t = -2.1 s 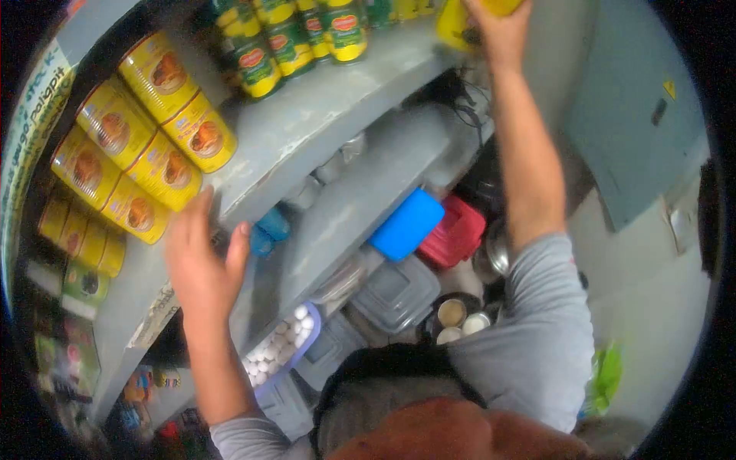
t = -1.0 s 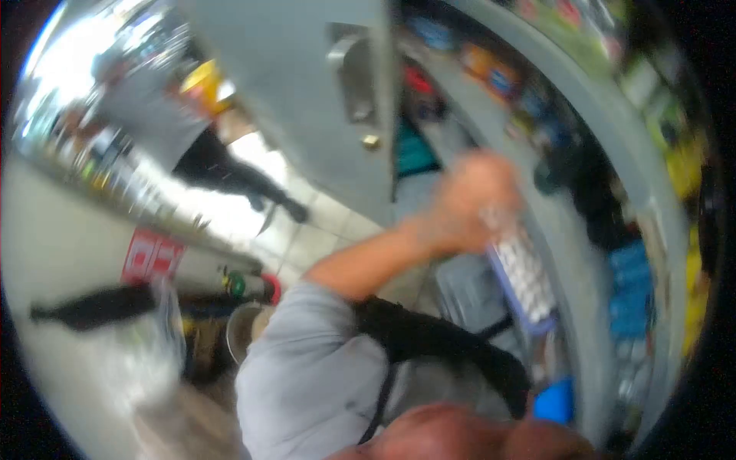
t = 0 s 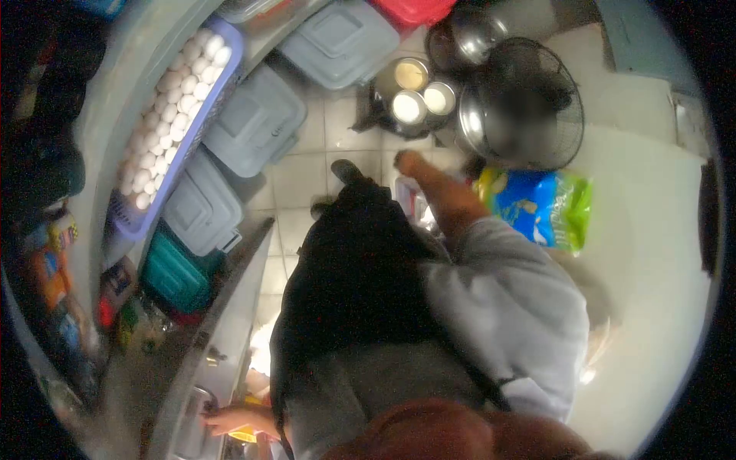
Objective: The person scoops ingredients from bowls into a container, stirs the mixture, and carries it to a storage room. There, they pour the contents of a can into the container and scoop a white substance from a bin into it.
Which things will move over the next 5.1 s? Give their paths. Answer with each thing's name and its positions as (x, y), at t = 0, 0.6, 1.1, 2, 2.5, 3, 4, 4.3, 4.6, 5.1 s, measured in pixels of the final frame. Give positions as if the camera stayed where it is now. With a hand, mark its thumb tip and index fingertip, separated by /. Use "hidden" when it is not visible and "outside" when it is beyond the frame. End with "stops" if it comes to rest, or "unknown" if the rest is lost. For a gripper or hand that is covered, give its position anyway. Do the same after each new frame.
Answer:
steel pot of white powder: (407, 107) (404, 114) (362, 137) (202, 321) (223, 283) (403, 149) (421, 111) hidden hidden hidden
steel pot of off-white granules: (438, 98) (438, 98) (438, 98) (438, 98) (438, 98) (438, 98) (471, 92) (431, 95) (277, 275) (270, 356)
gray door: (219, 356) (260, 358) (280, 420) (294, 422) stops
left hand: (200, 407)/(200, 409) (300, 374)/(296, 375) (327, 361)/(321, 367) (199, 335)/(203, 318) (229, 313)/(227, 301) (282, 305)/(278, 295) (330, 221)/(322, 217) (327, 238)/(321, 231) (288, 291)/(269, 278) (283, 356)/(282, 352)
right hand: (393, 164)/(395, 159) (408, 136)/(414, 133) (377, 144)/(374, 134) (189, 323)/(194, 315) (220, 282)/(218, 274) (409, 166)/(412, 161) (471, 111)/(474, 114) (451, 95)/(452, 94) (280, 250)/(281, 236) (219, 313)/(215, 310)

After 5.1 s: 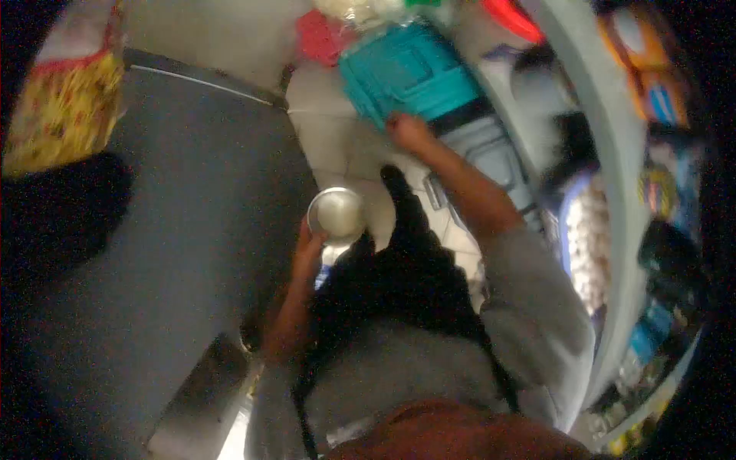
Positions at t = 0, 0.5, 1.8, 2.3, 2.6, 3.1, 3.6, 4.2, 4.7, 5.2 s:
steel pot of off-white granules: (337, 216) (332, 226) (313, 217) (262, 183) (262, 158) (298, 145) (295, 170) (305, 180) (306, 150) (337, 68)
teal plastic bin: (414, 98) (406, 93) (375, 115) (380, 32) stops
teal bin lid: (408, 75) (404, 85) (379, 115) (388, 117) (441, 154) (479, 172) (538, 128) stops
translucent plastic scoop: hidden hidden hidden hidden hidden (400, 102) (400, 102) (407, 90) (380, 84) (352, 39)
left hand: (328, 229)/(317, 209) (322, 243)/(309, 233) (300, 239)/(302, 236) (260, 210)/(269, 197) (253, 180)/(263, 171) (286, 163)/(292, 157) (287, 197)/(287, 194) (301, 212)/(296, 212) (301, 182)/(289, 177) (333, 83)/(321, 72)
right hand: (389, 128)/(392, 120) (411, 59)/(423, 47) (369, 113)/(382, 109) (408, 102)/(413, 93) (442, 146)/(439, 137) (505, 182)/(508, 169) (397, 127)/(398, 126) (409, 84)/(410, 80) (394, 80)/(390, 75) (375, 32)/(372, 28)

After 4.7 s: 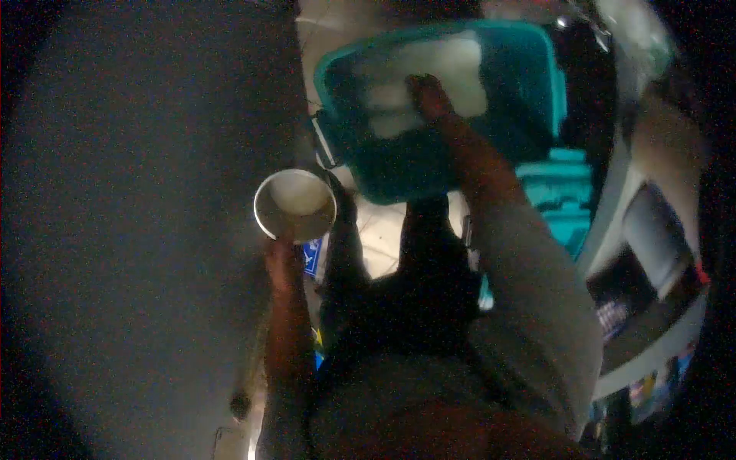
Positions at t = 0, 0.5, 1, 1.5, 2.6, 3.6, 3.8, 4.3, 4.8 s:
steel pot of off-white granules: (296, 206) (344, 114) (310, 166) (318, 208) (355, 100) (317, 165) (339, 151) (341, 158) (317, 215)
teal bin lid: (557, 205) (557, 205) (557, 205) (557, 205) (557, 205) (557, 205) (557, 205) (557, 205) (483, 238)
translucent plastic scoop: (393, 93) (374, 106) (406, 72) (401, 82) (408, 65) (402, 98) (399, 128) (406, 124) hidden
left hand: (291, 234)/(277, 218) (334, 133)/(316, 99) (304, 187)/(298, 173) (312, 228)/(302, 222) (340, 120)/(322, 88) (312, 187)/(292, 160) (331, 176)/(313, 144) (329, 177)/(318, 148) (295, 228)/(300, 207)
right hand: (412, 90)/(408, 80) (414, 93)/(410, 80) (429, 60)/(430, 54) (415, 73)/(415, 69) (435, 61)/(439, 57) (432, 87)/(428, 76) (428, 119)/(430, 109) (440, 124)/(439, 110) (500, 265)/(504, 252)

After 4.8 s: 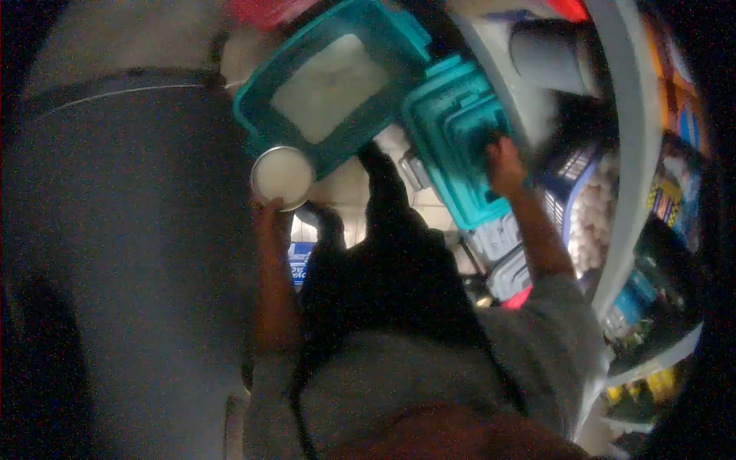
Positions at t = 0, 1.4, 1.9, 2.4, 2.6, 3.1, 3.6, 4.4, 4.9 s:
steel pot of off-white granules: (283, 178) (255, 201) (299, 183) (396, 282) (429, 270) (467, 299) (455, 345) (473, 345) (470, 333)
teal plastic bin: (330, 89) (347, 80) (381, 51) (387, 124) stops
teal bin lid: (462, 141) (341, 65) (380, 35) (382, 86) stops
gray door: (144, 264) (144, 264) (144, 264) (144, 264) (158, 329) (145, 300) (177, 308) (179, 271) (179, 271)
left hand: (264, 195)/(267, 181) (255, 221)/(243, 205) (291, 209)/(275, 181) (374, 312)/(346, 278) outside outside outside (408, 308)/(408, 296) (315, 349)/(305, 338)
right hand: (493, 157)/(489, 141) (340, 53)/(357, 36) (395, 36)/(405, 22) (418, 278)/(409, 251) (448, 281)/(435, 262) (480, 311)/(473, 290) (463, 355)/(468, 333) (473, 356)/(473, 344) (475, 344)/(473, 330)

